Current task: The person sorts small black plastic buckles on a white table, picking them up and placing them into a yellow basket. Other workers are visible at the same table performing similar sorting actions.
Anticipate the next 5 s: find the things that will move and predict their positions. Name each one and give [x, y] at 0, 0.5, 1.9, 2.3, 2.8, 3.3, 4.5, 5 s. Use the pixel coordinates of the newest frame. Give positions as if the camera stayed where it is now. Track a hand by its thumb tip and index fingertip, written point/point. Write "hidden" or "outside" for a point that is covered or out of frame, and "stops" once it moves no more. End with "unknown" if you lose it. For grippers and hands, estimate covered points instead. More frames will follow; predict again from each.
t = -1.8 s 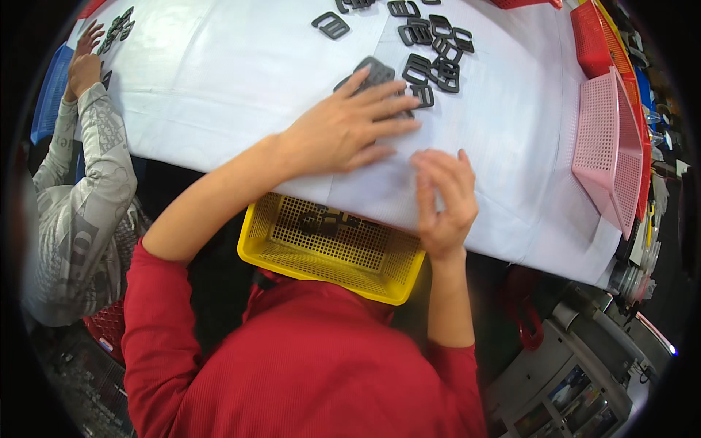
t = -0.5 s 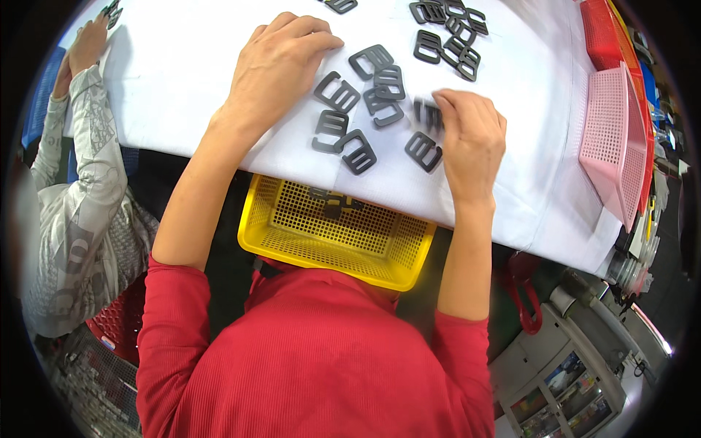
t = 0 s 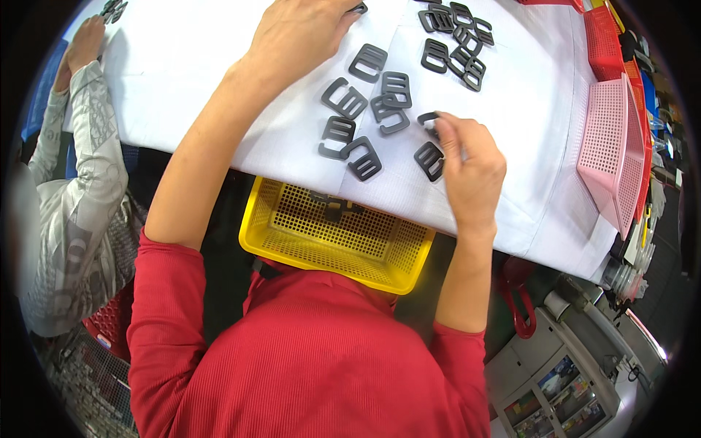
black plastic buckle: [357, 9] [335, 53] [332, 55] [332, 55] hidden hidden hidden hidden
black plastic buckle: [336, 137] [336, 137] [337, 153] [329, 145] [326, 159] hidden hidden hidden
black plastic buckle: [389, 115] [389, 115] [389, 115] [389, 115] [399, 136] hidden hidden hidden
black plastic buckle: [430, 161] [430, 161] [430, 161] [417, 174] [409, 171] hidden hidden hidden
black plastic buckle: [432, 125] [433, 116] [464, 172] hidden hidden hidden hidden hidden
left hand: [352, 18]/[360, 2] [315, 79]/[333, 53] [325, 158]/[339, 129] [305, 114]/[305, 62] [395, 154]/[426, 108] [391, 132]/[415, 120] [444, 32]/[455, 29] [433, 34]/[444, 32]
right hand: [429, 132]/[438, 120] [411, 88]/[414, 70] [447, 150]/[452, 136] [420, 143]/[442, 106] [416, 148]/[434, 114] [396, 186]/[410, 157] unknown

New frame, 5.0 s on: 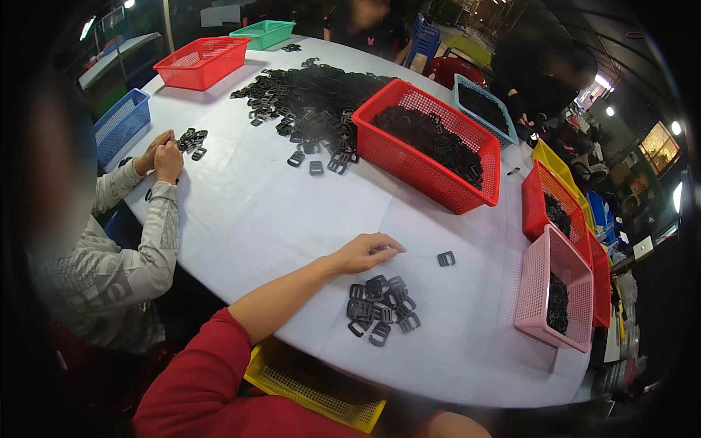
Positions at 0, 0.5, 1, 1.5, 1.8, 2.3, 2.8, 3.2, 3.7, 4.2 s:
black plastic buckle: [446, 258] [446, 258] [441, 253] [432, 284] [430, 284] [432, 283] [417, 277] stops
black plastic buckle: hidden hidden hidden [397, 282] [382, 256] stops
black plastic buckle: hidden hidden hidden hidden hidden hidden hidden [409, 302] [435, 301] [434, 303]
black plastic buckle: hidden hidden hidden hidden hidden hidden hidden hidden [413, 322] [424, 334]
black plastic buckle: hidden hidden hidden hidden hidden hidden hidden hidden [361, 307] [331, 297]
left hand: [393, 254]/[402, 251] [390, 245]/[398, 243] [393, 290]/[404, 281] [392, 279]/[403, 269] [376, 253]/[384, 246] [374, 252]/[378, 249] [374, 279]/[379, 268] [355, 271]/[363, 262] [351, 316]/[362, 298] [334, 311]/[349, 291]

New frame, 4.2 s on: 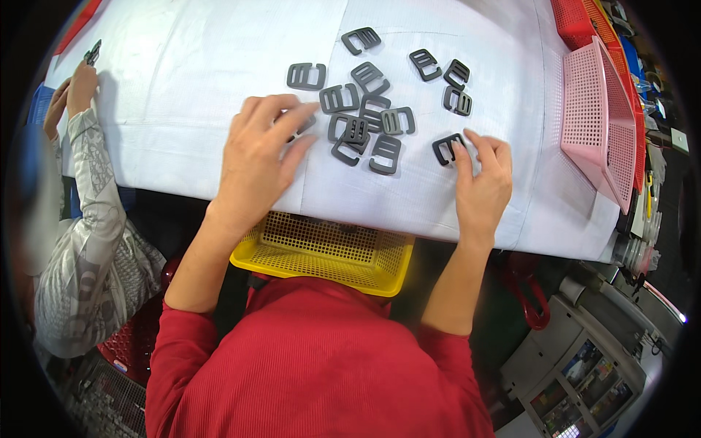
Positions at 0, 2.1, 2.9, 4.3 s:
black plastic buckle: [296, 123] [282, 127] stops
black plastic buckle: [384, 154] [384, 154] [384, 154] [339, 154]
black plastic buckle: hidden [393, 159] [396, 163] [367, 177]
left hand: [307, 140]/[319, 105] [236, 63]/[244, 45] [238, 62]/[247, 47] [225, 64]/[238, 48]
right hand: [452, 146]/[464, 133] [378, 183]/[399, 150] [436, 158]/[451, 139] [342, 148]/[368, 82]

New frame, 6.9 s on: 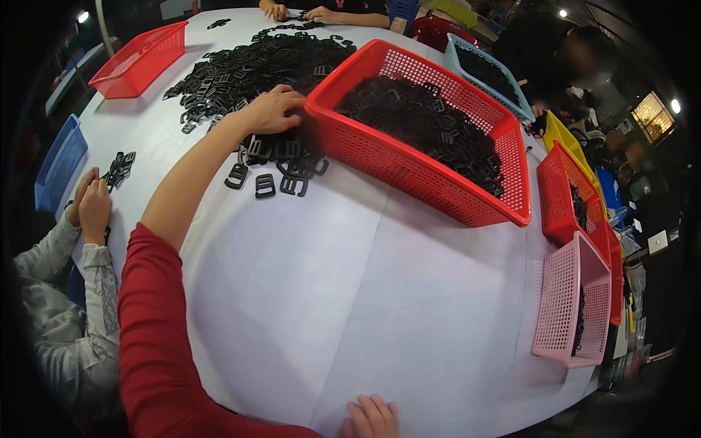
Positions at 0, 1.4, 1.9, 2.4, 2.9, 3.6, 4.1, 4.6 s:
black plastic buckle: hidden hidden hidden [390, 377] [368, 364] [356, 398] stops
black plastic buckle: hidden hidden hidden hidden hidden [337, 346] [338, 354] [333, 376]
left hand: [294, 124]/[308, 106] [380, 270]/[389, 263] [389, 258]/[399, 250] [384, 355]/[388, 343] [335, 349]/[347, 331] [329, 383]/[331, 362] [336, 364]/[340, 346] [351, 331]/[354, 306]
right hand: [346, 420]/[351, 407] [354, 407]/[358, 393] [350, 397]/[356, 383] [416, 382]/[429, 360] [363, 356]/[377, 341] [386, 354]/[391, 342] [384, 332]/[390, 324] [424, 324]/[425, 314]

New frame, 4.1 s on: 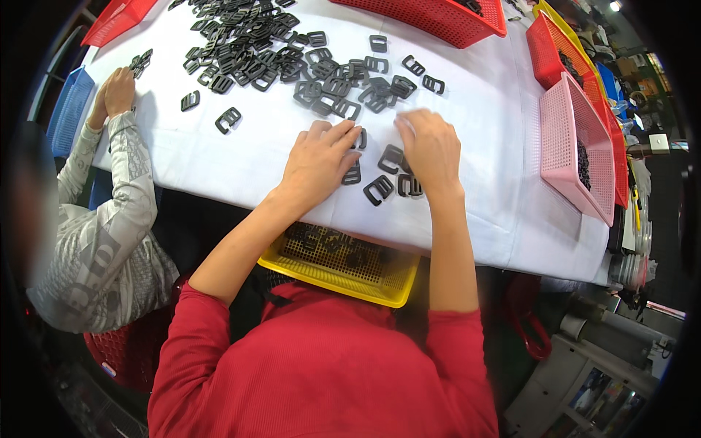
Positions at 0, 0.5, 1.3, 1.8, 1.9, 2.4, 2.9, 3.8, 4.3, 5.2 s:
black plastic buckle: [350, 172] [347, 189] [347, 189] [347, 189] [347, 189] [347, 189] [347, 189] [347, 189] [347, 189] hidden
black plastic buckle: [356, 138] [353, 162] [353, 162] [353, 162] [353, 162] [353, 162] [353, 162] [353, 157] [357, 152] hidden
black plastic buckle: [410, 185] [410, 185] [410, 185] [410, 185] [410, 185] [410, 185] [410, 185] [391, 208] [397, 211] hidden
left hand: [354, 156]/[356, 135] [365, 127]/[365, 103] [378, 94]/[386, 80] [382, 92]/[390, 83] [384, 98]/[392, 88] [390, 94]/[402, 76] [300, 421]/outside [326, 162]/[345, 147] [343, 159]/[341, 151] [366, 125]/[377, 109]
right hand: [396, 127]/[400, 122] [432, 126]/[431, 119] [437, 98]/[437, 87] [409, 72]/[410, 63] [407, 70]/[408, 65] [570, 181]/[576, 178] [523, 177]/[536, 161] [391, 181]/[398, 158] [441, 177]/[434, 163] [343, 288]/[334, 258]

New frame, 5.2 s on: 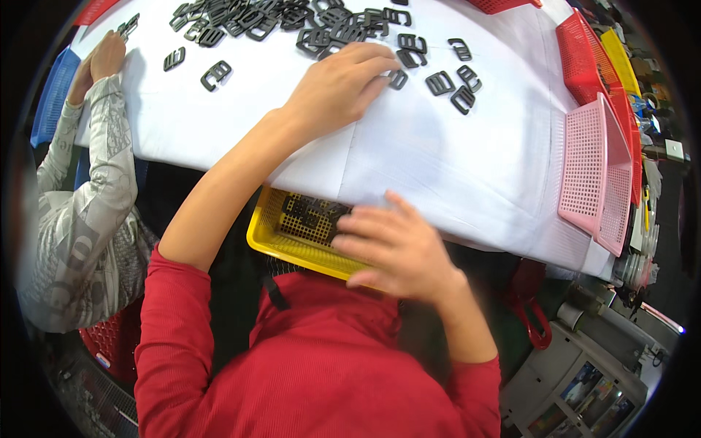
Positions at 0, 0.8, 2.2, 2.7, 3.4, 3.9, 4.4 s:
black plastic buckle: hidden [384, 141] [353, 132] [353, 132] hidden hidden hidden
left hand: [381, 82]/[395, 64] [369, 157]/[388, 145] [280, 122]/[291, 99] [283, 123]/[294, 106] [299, 134]/[308, 115] [349, 31]/[355, 14] [406, 133]/[428, 112]
right hand: [349, 274]/[340, 238] [429, 139]/[427, 116] [468, 146]/[471, 127] [439, 137]/[459, 108] [325, 164]/[315, 116] [337, 286]/[330, 269] [419, 191]/[419, 180]

